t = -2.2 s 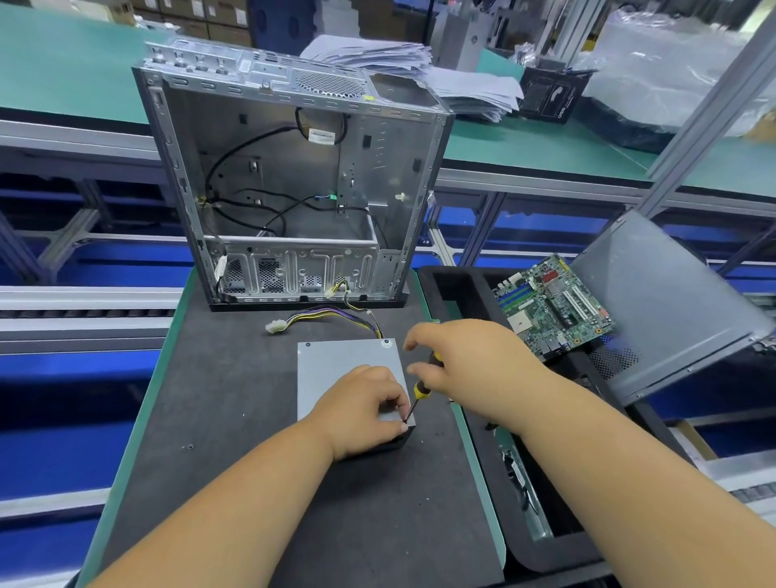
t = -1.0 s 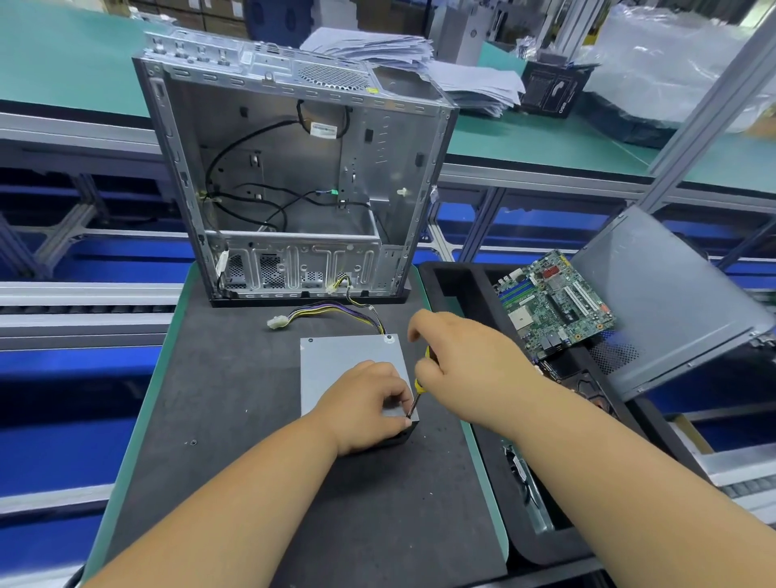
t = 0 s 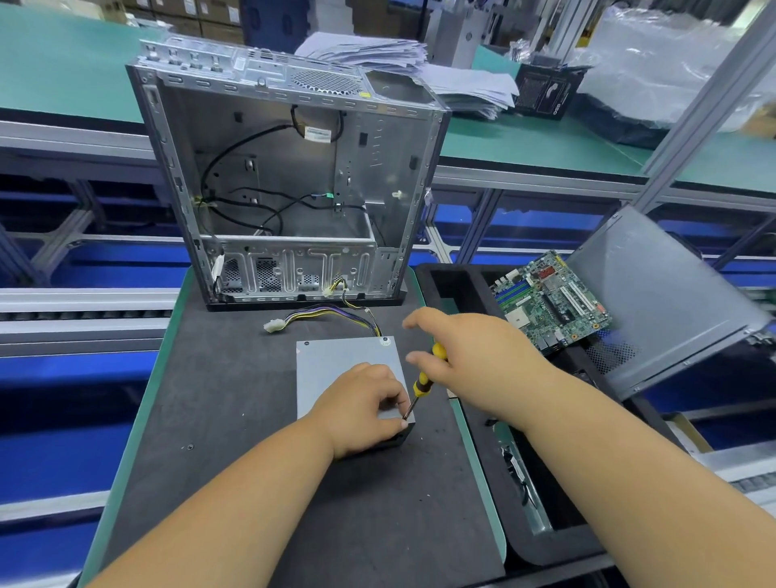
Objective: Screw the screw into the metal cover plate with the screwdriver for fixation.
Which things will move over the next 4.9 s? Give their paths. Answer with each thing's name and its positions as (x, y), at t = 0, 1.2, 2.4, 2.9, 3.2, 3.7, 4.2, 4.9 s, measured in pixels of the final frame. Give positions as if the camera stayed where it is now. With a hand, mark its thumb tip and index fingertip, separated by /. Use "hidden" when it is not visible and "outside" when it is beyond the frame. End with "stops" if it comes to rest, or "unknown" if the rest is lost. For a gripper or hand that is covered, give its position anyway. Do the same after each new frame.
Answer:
right hand: (408, 348)/(405, 324) (417, 359)/(415, 337) (417, 351)/(403, 324) (412, 350)/(418, 339) (416, 354)/(411, 333) (412, 349)/(431, 350) stops

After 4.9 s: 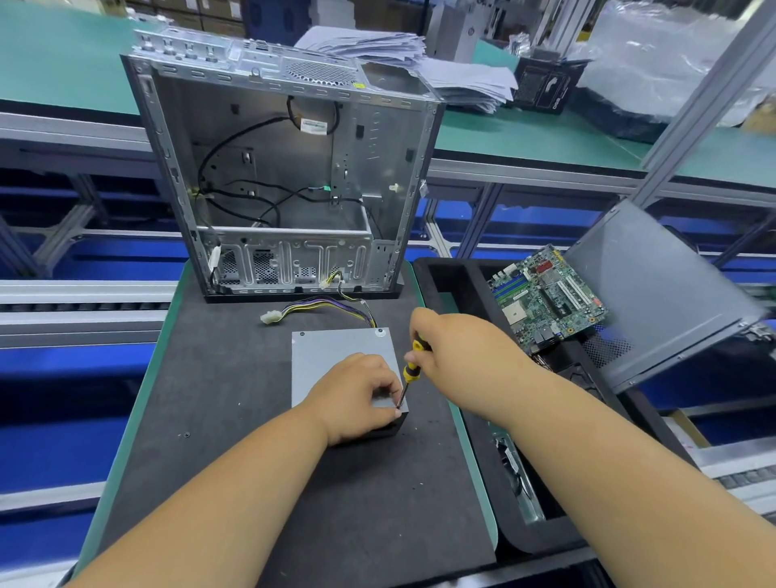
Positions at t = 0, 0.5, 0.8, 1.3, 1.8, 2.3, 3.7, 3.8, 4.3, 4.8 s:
yellow and black screwdriver: (412, 369) (399, 342) (317, 309) (286, 327) (297, 331) (302, 341) (332, 369) (325, 374) (309, 375) (303, 385)
small metal screw: (186, 434) hidden hidden hidden hidden (230, 367) (289, 417) (282, 425) (266, 425) (256, 428)
left hand: (401, 413)/(398, 404) (336, 369)/(346, 349) (194, 410)/(200, 396) (186, 427)/(187, 430) (198, 385)/(203, 389) (233, 354)/(240, 362) (287, 421)/(295, 396) (294, 432)/(297, 402) (302, 422)/(296, 419) (301, 426)/(296, 418)
right hand: (406, 345)/(426, 341) (397, 318)/(411, 319) (323, 309)/(320, 303) (300, 321)/(294, 317) (315, 324)/(310, 322) (319, 331)/(319, 327) (340, 358)/(338, 352) (332, 362)/(331, 357) (315, 360)/(307, 354) (290, 361)/(327, 363)

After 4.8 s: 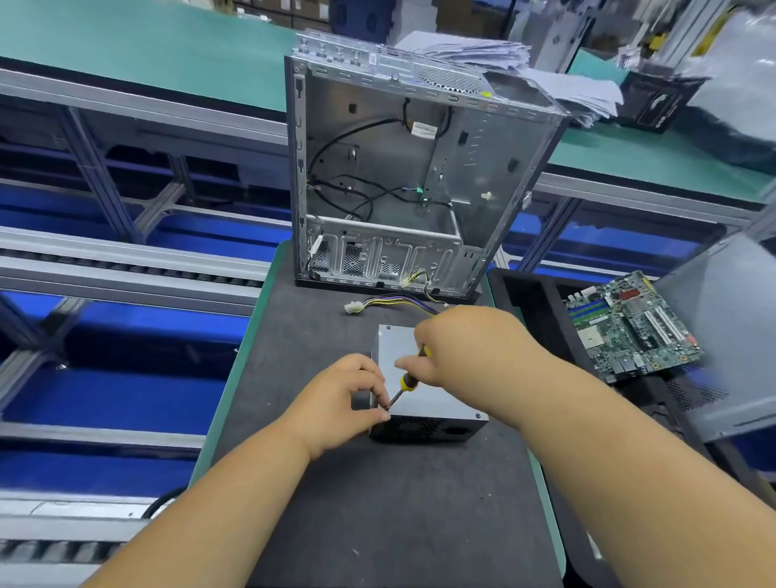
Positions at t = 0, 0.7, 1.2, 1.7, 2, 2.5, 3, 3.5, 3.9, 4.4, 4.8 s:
yellow and black screwdriver: (411, 377) (407, 384) (404, 378) (405, 376) (403, 376) (405, 374) (402, 377) (396, 394) (408, 378) stops
right hand: (400, 353)/(437, 360) (408, 338)/(426, 335) (396, 313)/(436, 347) (400, 320)/(423, 340) (389, 346)/(412, 343) (401, 354)/(414, 342) (402, 357)/(407, 347) (406, 334)/(427, 353) (407, 329)/(440, 351) (404, 363)/(418, 351) (417, 337)/(435, 342)

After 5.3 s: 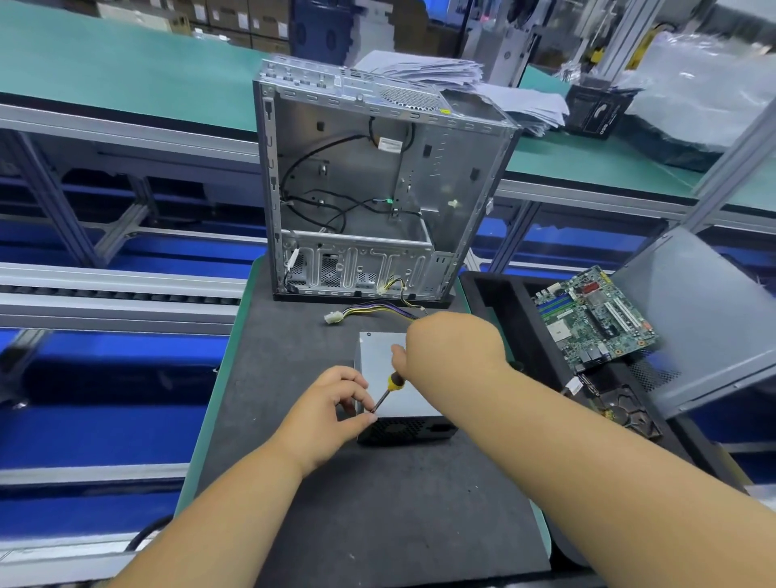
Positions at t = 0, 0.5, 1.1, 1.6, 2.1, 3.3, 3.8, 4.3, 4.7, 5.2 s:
yellow and black screwdriver: (396, 379) (393, 373) (391, 375) (387, 376) (393, 381) (388, 377) (387, 373) (381, 392) (392, 376) (393, 377)
right hand: (409, 340)/(433, 357) (381, 349)/(409, 343) (393, 361)/(397, 350) (380, 345)/(401, 338) (415, 350)/(419, 362) (389, 360)/(399, 347) (393, 359)/(389, 350) (389, 363)/(396, 346) (389, 356)/(401, 348) (390, 343)/(413, 348)

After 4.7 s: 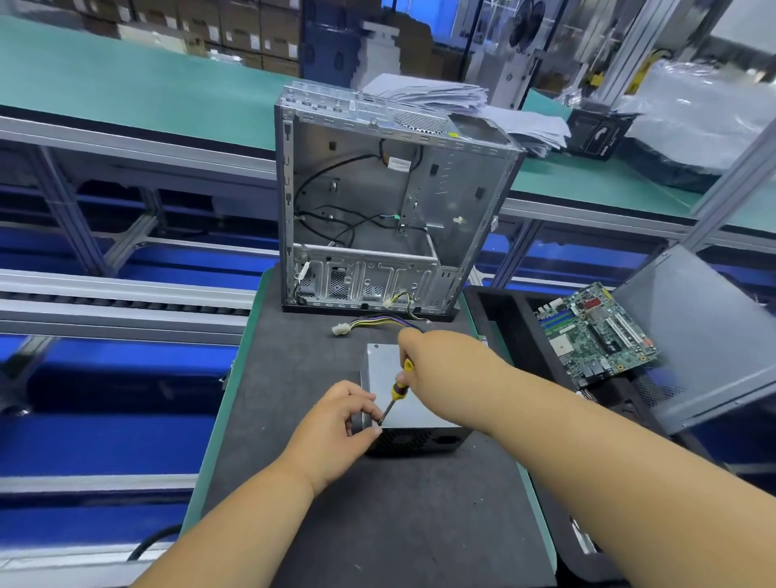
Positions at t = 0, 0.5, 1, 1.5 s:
yellow and black screwdriver: (401, 387) (403, 388) (472, 347) (499, 400)
left hand: (378, 430)/(382, 422) (369, 427)/(381, 419) (380, 414)/(385, 382) (385, 400)/(371, 377)
right hand: (399, 367)/(410, 360) (400, 355)/(422, 360) (482, 368)/(475, 362) (497, 425)/(500, 414)

